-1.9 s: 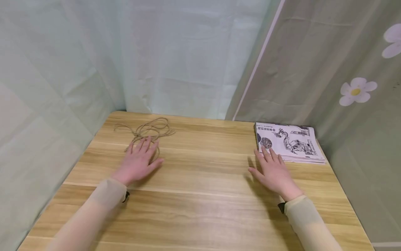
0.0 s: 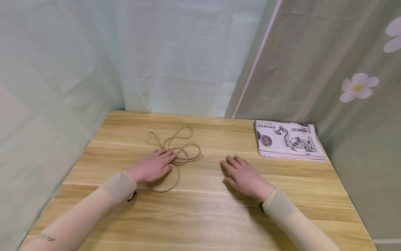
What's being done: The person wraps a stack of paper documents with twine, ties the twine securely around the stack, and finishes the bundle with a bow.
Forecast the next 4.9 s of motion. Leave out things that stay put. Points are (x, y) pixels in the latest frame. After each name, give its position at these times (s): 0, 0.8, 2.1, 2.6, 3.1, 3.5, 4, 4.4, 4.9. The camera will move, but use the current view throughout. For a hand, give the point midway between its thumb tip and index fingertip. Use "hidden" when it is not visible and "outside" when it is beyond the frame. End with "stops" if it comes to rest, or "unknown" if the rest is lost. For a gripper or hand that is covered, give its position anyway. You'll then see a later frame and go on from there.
brown twine: (179, 156) (180, 159) (192, 158) (200, 151) (201, 150) (203, 153) (201, 152) (202, 168) (203, 162)
left hand: (167, 158) (163, 152) (153, 152) (147, 153) (138, 153) (136, 147) (121, 141) (108, 142) (137, 153)
right hand: (216, 171) (179, 195) (223, 178) (240, 174) (254, 176) (262, 177) (267, 176) (283, 181) (268, 174)

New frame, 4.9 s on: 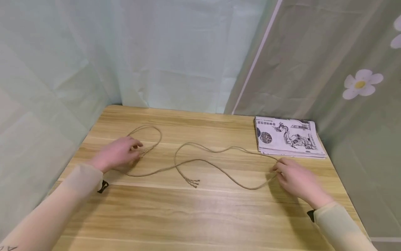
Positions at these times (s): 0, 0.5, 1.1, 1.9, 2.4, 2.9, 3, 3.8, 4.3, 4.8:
brown twine: (202, 160) (203, 163) (200, 166) (203, 166) (203, 166) (208, 162) (208, 162) (209, 164) (204, 172) (202, 176)
left hand: (134, 151) (142, 175) (131, 162) (134, 153) (132, 146) (110, 144) (106, 144) (130, 165) (116, 160) (108, 156)
right hand: (267, 173) (234, 157) (265, 176) (294, 176) (266, 172) (305, 170) (310, 170) (266, 185) (270, 181) (271, 207)

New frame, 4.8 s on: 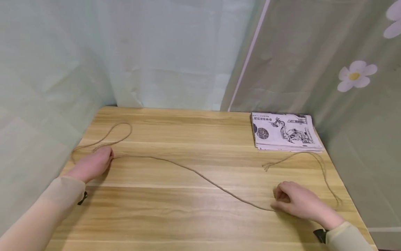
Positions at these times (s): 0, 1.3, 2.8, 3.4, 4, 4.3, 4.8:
brown twine: (199, 174) (199, 166) (199, 159) stops
left hand: (104, 158) (95, 160) (91, 153) (90, 153) (93, 155) (116, 144) (178, 151)
right hand: (269, 203) (279, 168) (285, 163) (284, 162) (285, 158) (292, 149) (295, 139)

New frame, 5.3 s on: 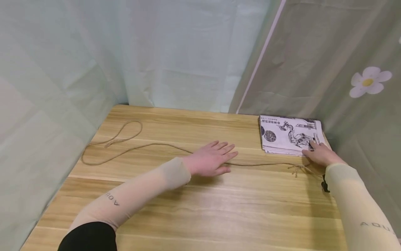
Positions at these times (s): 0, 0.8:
left hand: (227, 162) (244, 156)

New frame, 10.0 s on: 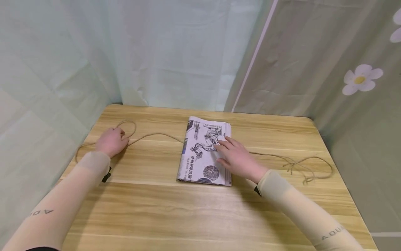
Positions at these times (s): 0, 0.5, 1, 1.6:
left hand: (117, 136) (111, 131) (114, 115) (151, 115)
right hand: (209, 153) (207, 154) (213, 150) (211, 141)

